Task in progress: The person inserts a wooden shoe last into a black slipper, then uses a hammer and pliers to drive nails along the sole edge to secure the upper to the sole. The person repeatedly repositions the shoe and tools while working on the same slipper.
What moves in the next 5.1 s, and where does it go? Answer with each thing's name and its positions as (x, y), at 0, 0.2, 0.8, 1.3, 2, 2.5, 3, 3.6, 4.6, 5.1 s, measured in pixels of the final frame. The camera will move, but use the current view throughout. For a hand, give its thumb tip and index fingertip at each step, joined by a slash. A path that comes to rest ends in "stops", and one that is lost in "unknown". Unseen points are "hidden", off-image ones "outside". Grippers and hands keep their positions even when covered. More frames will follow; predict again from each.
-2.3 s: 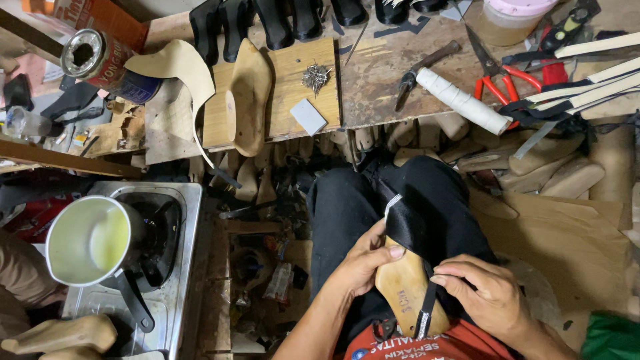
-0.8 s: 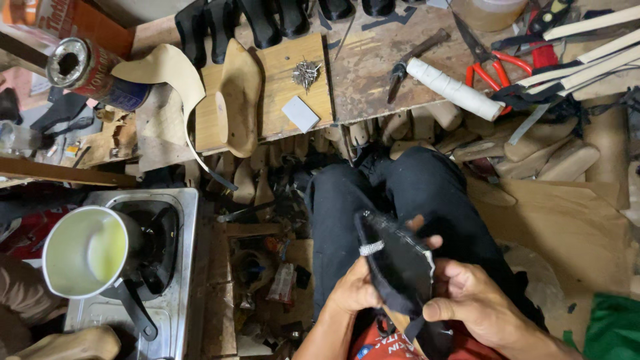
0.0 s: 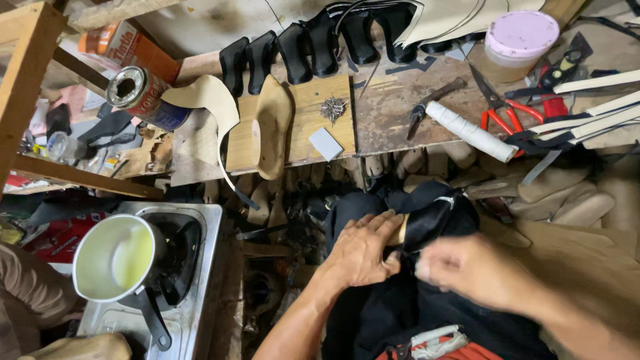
wooden shoe last: (398, 232) (397, 226) (377, 243) (377, 243) (395, 215) (398, 215) hidden hidden hidden (373, 245)
hammer with white wrapped handle: (460, 126) (451, 120) (478, 254) (470, 265) (458, 261) (458, 251) (451, 259) (479, 262) (444, 121) (456, 130)
left hand: (392, 255)/(397, 212) (392, 251)/(398, 214) (393, 228)/(401, 205) (393, 232)/(405, 211) (390, 261)/(386, 214) (388, 260)/(387, 217) (386, 254)/(385, 211) (383, 257)/(386, 217) (379, 251)/(382, 213) (384, 259)/(367, 206)
right hand: (425, 257)/(431, 258) (457, 145)/(463, 124) (469, 262)/(469, 246) (465, 286)/(465, 267) (453, 277)/(457, 256) (468, 279)/(472, 251) (449, 274)/(450, 240) (469, 283)/(469, 272) (448, 155)/(445, 132) (426, 350)/(414, 329)

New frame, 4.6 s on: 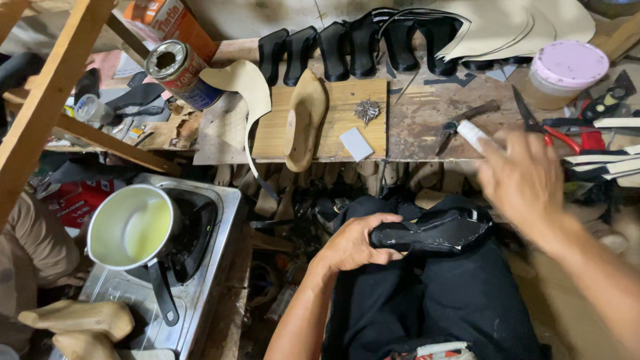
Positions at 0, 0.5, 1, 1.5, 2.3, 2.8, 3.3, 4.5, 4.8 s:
black slipper with rhinestone strap: (435, 232) (441, 234) (445, 234) (473, 247) (462, 247) (444, 225) (366, 205) (342, 211) (359, 217)
wooden shoe last: hidden (391, 251) (423, 221) (451, 233) (378, 263) (389, 259) (401, 255) (380, 255) (401, 265)
hammer with white wrapped handle: (478, 138) (493, 151) stops
pincer pliers with white handles: (438, 352) (438, 352) (430, 357) (473, 306) (399, 124) (434, 102) (456, 114) stops
left hand: (393, 258)/(400, 221) (396, 267)/(387, 212) (404, 266)/(396, 219) (413, 284)/(437, 240) (434, 265)/(444, 228) (424, 270)/(411, 206) (337, 219)/(387, 202) (318, 215)/(374, 207) (328, 222)/(387, 207)
right hand: (475, 172)/(476, 149) outside/(413, 342) (422, 358)/(409, 330) (457, 317)/(443, 314) (417, 135)/(417, 133) (437, 105)/(442, 95) (415, 290)/(419, 239) (415, 315)/(432, 284) (397, 312)/(430, 261)

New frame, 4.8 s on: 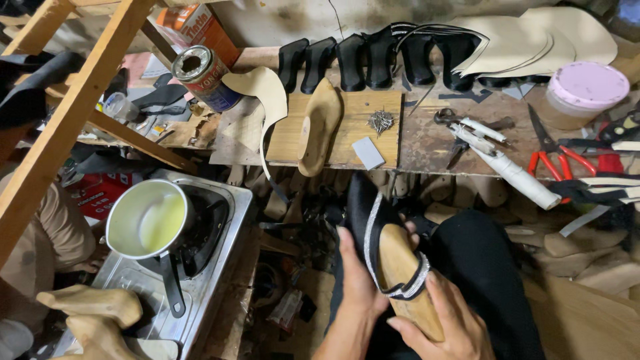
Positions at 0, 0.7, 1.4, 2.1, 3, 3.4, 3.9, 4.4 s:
black slipper with rhinestone strap: (366, 225) (322, 226) (342, 237) (417, 320) (414, 297) (402, 285) (421, 288) (429, 290)
wooden shoe last: (405, 275) (414, 339) (458, 359) stops
left hand: (335, 227)/(394, 217) (264, 202)/(321, 179) (282, 220)/(346, 191) outside/(415, 301) (408, 330)/(406, 273) (395, 320)/(391, 265) (416, 325)/(408, 263) (424, 331)/(417, 282)
right hand: (399, 323)/(434, 273) (453, 348)/(451, 312) (448, 311)/(441, 281) (464, 318)/(449, 296) (535, 304)/(518, 240) (525, 324)/(508, 313) (460, 320)/(455, 315) (454, 309)/(453, 317)

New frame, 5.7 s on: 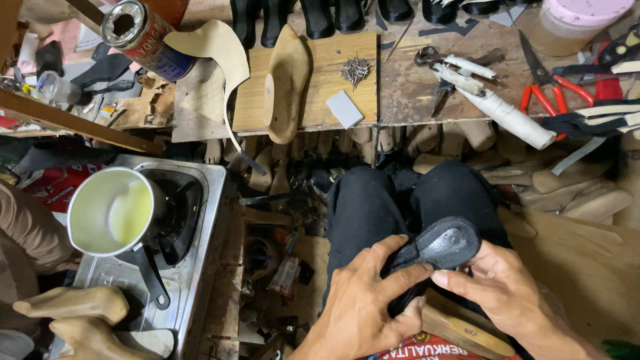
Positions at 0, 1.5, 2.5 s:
black slipper with rhinestone strap: (425, 256) (388, 245) (418, 250)
left hand: (419, 304)/(428, 268) (384, 275)/(379, 239) (408, 289)/(399, 257)
right hand: (440, 277)/(431, 253) (457, 282)/(462, 280) (447, 273)/(448, 261)

